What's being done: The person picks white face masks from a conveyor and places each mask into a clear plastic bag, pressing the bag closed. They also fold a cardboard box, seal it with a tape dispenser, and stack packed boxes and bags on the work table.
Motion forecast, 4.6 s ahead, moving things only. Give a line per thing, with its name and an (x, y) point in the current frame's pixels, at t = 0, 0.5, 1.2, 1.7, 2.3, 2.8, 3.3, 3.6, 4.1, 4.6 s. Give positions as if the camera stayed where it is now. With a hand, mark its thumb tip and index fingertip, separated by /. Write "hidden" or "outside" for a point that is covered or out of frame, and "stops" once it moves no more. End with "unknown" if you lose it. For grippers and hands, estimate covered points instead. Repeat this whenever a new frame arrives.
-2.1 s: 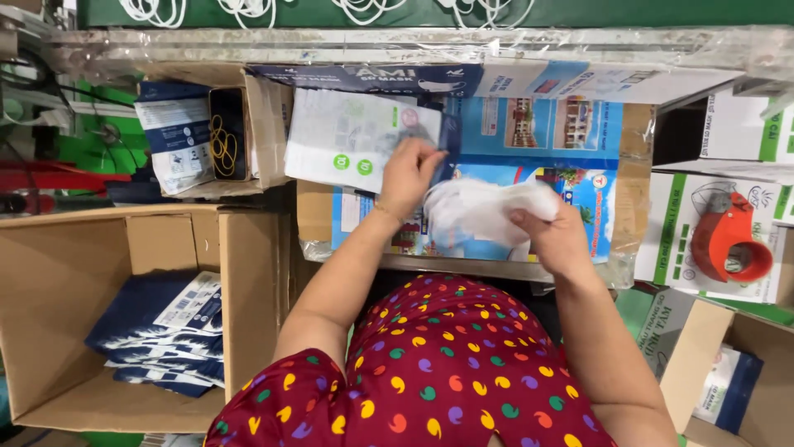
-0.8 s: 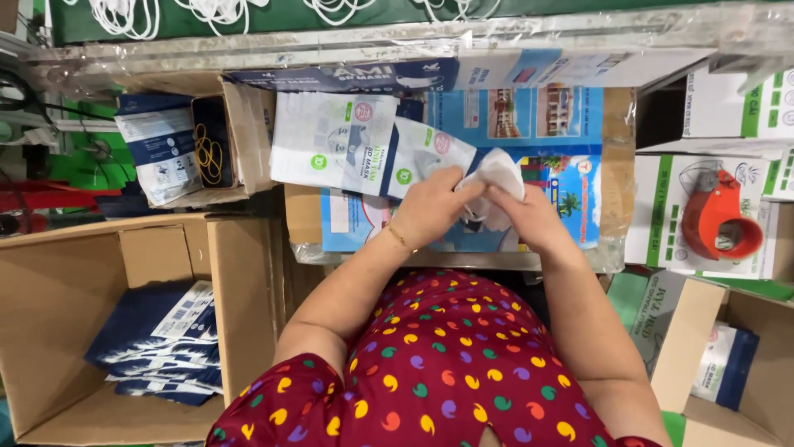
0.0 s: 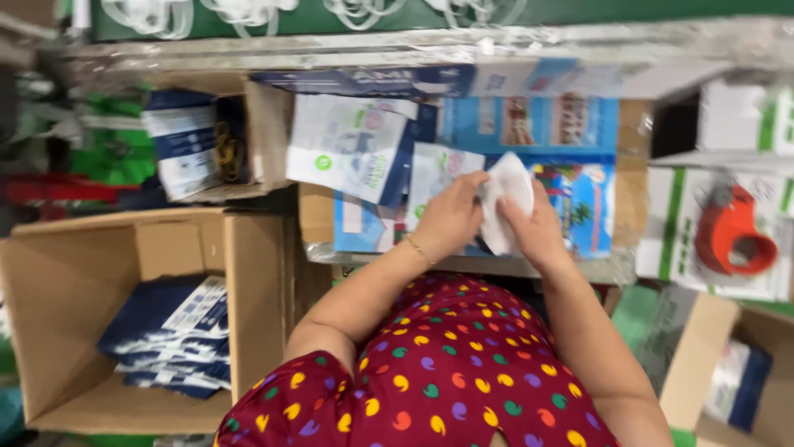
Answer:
stack of white masks: (474, 10) (474, 10) (474, 10) (474, 10) outside (541, 125) (479, 192) (507, 226) (479, 196) (509, 184)
white and navy mask bag: (440, 186) (446, 206) (456, 231) (454, 237) (558, 128) (591, 142) stops
white and navy mask bag: hidden hidden (352, 158) (352, 158) (352, 158) (352, 158) (352, 158) (367, 131) (366, 135) (443, 166)
left hand: (477, 204)/(483, 178) (482, 189)/(474, 154) (469, 189)/(465, 191) (450, 221)/(443, 214) (537, 3)/outside (470, 160)/(479, 138) (454, 220)/(471, 148) (423, 191)/(428, 149) (412, 153)/(401, 153) (464, 196)/(454, 193)
right hand: (501, 204)/(505, 181) (493, 219)/(489, 206) (479, 239)/(479, 218) (459, 221)/(456, 214) (484, 198)/(508, 159) (540, 183)/(541, 151) (462, 207)/(475, 169) (505, 225)/(494, 207) (487, 224)/(476, 203) (490, 187)/(496, 173)

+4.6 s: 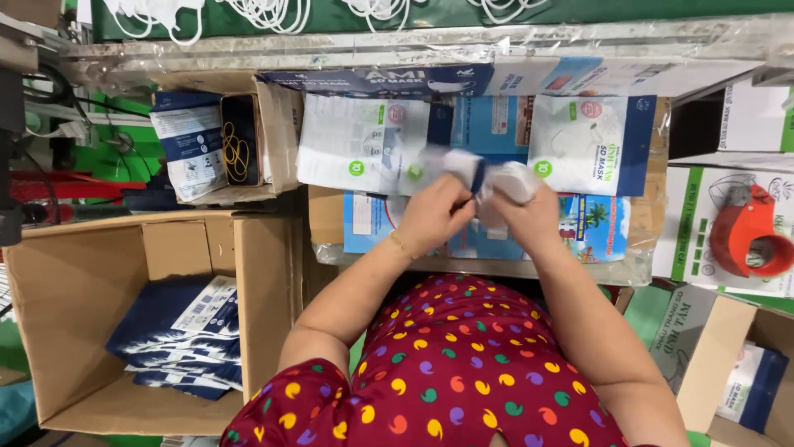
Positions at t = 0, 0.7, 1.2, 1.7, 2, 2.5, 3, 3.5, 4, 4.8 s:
stack of white masks: (509, 9) (509, 9) (509, 9) outside outside (475, 197) (492, 210) (507, 196) (539, 290) (504, 188)
white and navy mask bag: (444, 174) (459, 217) (466, 230) (574, 155) (576, 155) (588, 143) stops
white and navy mask bag: (375, 144) (375, 144) (375, 144) (375, 144) (375, 144) (375, 144) (375, 144) (378, 141) (374, 141) (450, 179)
left hand: (469, 202)/(459, 199) (483, 208)/(487, 203) (479, 207)/(472, 200) (488, 4)/outside (465, 21)/outside (450, 225)/(472, 160) (456, 219)/(479, 172) (434, 160)/(433, 145) (437, 143)/(424, 145) (479, 188)/(472, 183)
right hand: (495, 191)/(499, 177) (475, 240)/(473, 231) (486, 212)/(489, 207) (581, 184)/(623, 152) (544, 198)/(577, 157) (468, 219)/(482, 176) (490, 217)/(485, 191) (520, 212)/(515, 180) (522, 261)/(497, 235) (491, 214)/(489, 202)

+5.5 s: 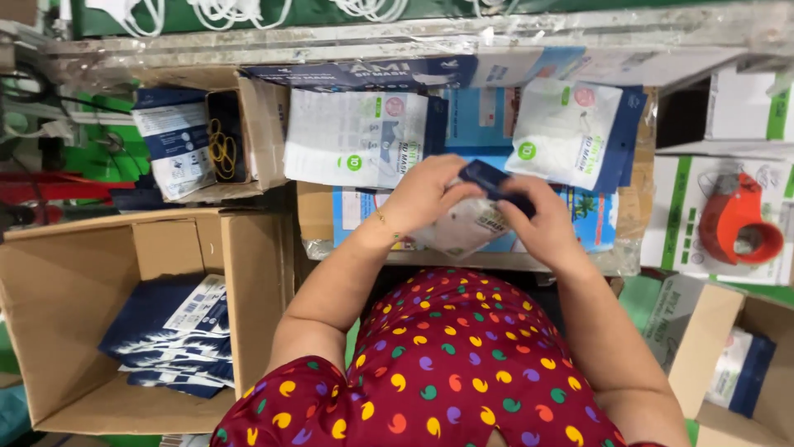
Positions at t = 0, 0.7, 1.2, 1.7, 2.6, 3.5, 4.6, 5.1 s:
stack of white masks: (491, 6) outside (484, 40) (473, 201) (462, 219) (472, 211) (464, 209) (477, 200)
white and navy mask bag: (469, 211) (569, 141) (585, 140) (559, 131) stops
white and navy mask bag: (363, 139) (363, 139) (363, 139) (363, 139) (363, 139) (363, 139) (396, 147) (445, 206)
left hand: (470, 177)/(460, 172) (487, 10)/outside (465, 76)/(467, 56) (451, 224)/(462, 162) outside (455, 216)/(472, 165) (438, 171)/(430, 166) (449, 184)/(448, 162)
right hand: (493, 215)/(496, 196) (603, 152)/(600, 145) (564, 180)/(605, 138) (469, 234)/(503, 180) (479, 232)/(477, 214) (468, 212)/(480, 177) (465, 215)/(469, 189) (473, 220)/(468, 208)

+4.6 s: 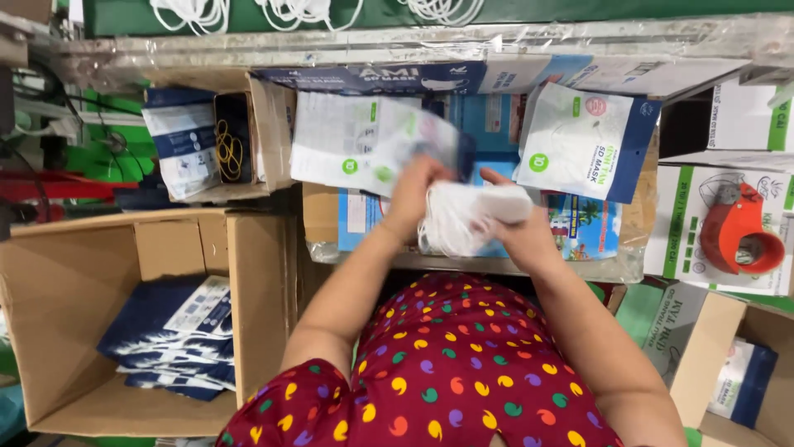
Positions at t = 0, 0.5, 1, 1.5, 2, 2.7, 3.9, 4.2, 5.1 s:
stack of white masks: (444, 10) (444, 10) (444, 10) (444, 10) outside (475, 178) (465, 203) (460, 196) hidden
white and navy mask bag: (407, 149) (459, 211) (462, 208) (470, 234) (584, 146) (590, 129) stops
white and navy mask bag: hidden (364, 142) (364, 142) (364, 142) (364, 142) (364, 142) (390, 133) (423, 148) (473, 209)
left hand: (446, 174)/(438, 169) (463, 189)/(463, 166) (459, 177)/(454, 183) (478, 207)/(480, 198) (511, 4)/outside (435, 195)/(426, 131) (428, 143)/(422, 137) (451, 188)/(446, 181) (481, 203)/(478, 199)
right hand: (474, 220)/(479, 194) (482, 224)/(476, 212) (484, 233)/(482, 216) (502, 221)/(500, 213) (561, 186)/(589, 151) (491, 206)/(499, 181) (481, 233)/(469, 212) (473, 201)/(481, 182) (477, 235)/(474, 220)

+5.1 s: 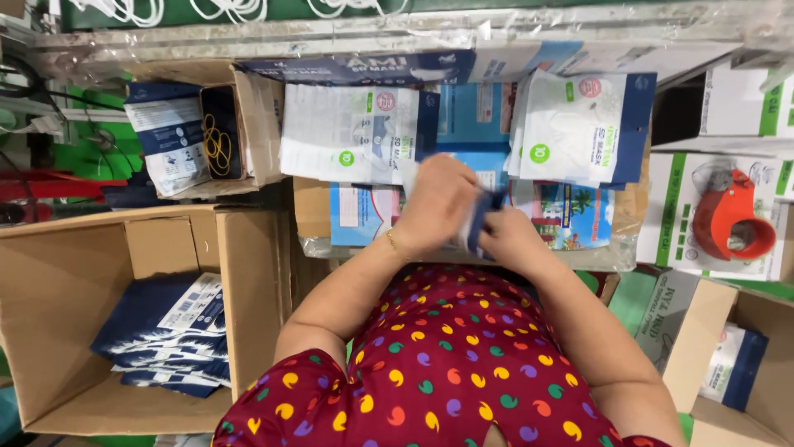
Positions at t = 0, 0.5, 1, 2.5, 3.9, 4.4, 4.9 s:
white and navy mask bag: (465, 214) (472, 230) (521, 149) (735, 341) hidden outside outside
left hand: (475, 205)/(472, 201) (478, 218)/(475, 205) (468, 149)/(458, 117) (546, 224)/(563, 196) (583, 216)/(602, 186) (575, 181)/(590, 149) (597, 188)/(606, 150)
right hand: (473, 236)/(470, 221) (490, 218)/(488, 212) (549, 149)/(556, 139) (760, 332)/(753, 334) (771, 301)/outside (599, 135)/(625, 106) (615, 139)/(632, 116)

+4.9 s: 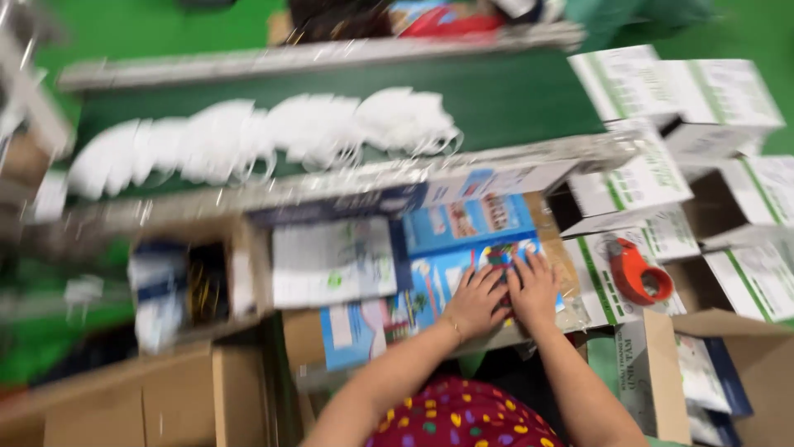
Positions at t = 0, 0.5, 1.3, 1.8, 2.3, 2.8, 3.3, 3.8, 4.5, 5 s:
stack of white masks: (404, 122) (404, 122) (404, 122) (404, 122) (404, 122) (432, 100) (483, 265) (470, 274) (515, 256) (473, 297)
white and navy mask bag: (340, 261) (340, 261) (340, 261) (340, 261) (340, 261) (340, 261) (340, 261) (340, 261) (349, 245) (362, 248)
left hand: (505, 312)/(504, 283) (514, 320)/(514, 292) (513, 321)/(516, 293) (513, 320)/(514, 291) (507, 281)/(510, 259) (437, 118)/(434, 94) (460, 272)/(437, 230) (459, 282)/(475, 246) (407, 250)/(402, 236) (416, 245)/(407, 246)
right hand: (508, 274)/(515, 257) (519, 279)/(525, 262) (521, 283)/(526, 265) (520, 281)/(523, 266) (519, 278)/(525, 262) (523, 279)/(529, 263) (503, 280)/(499, 261) (472, 299)/(478, 265) (515, 264)/(512, 250) (487, 297)/(481, 279)

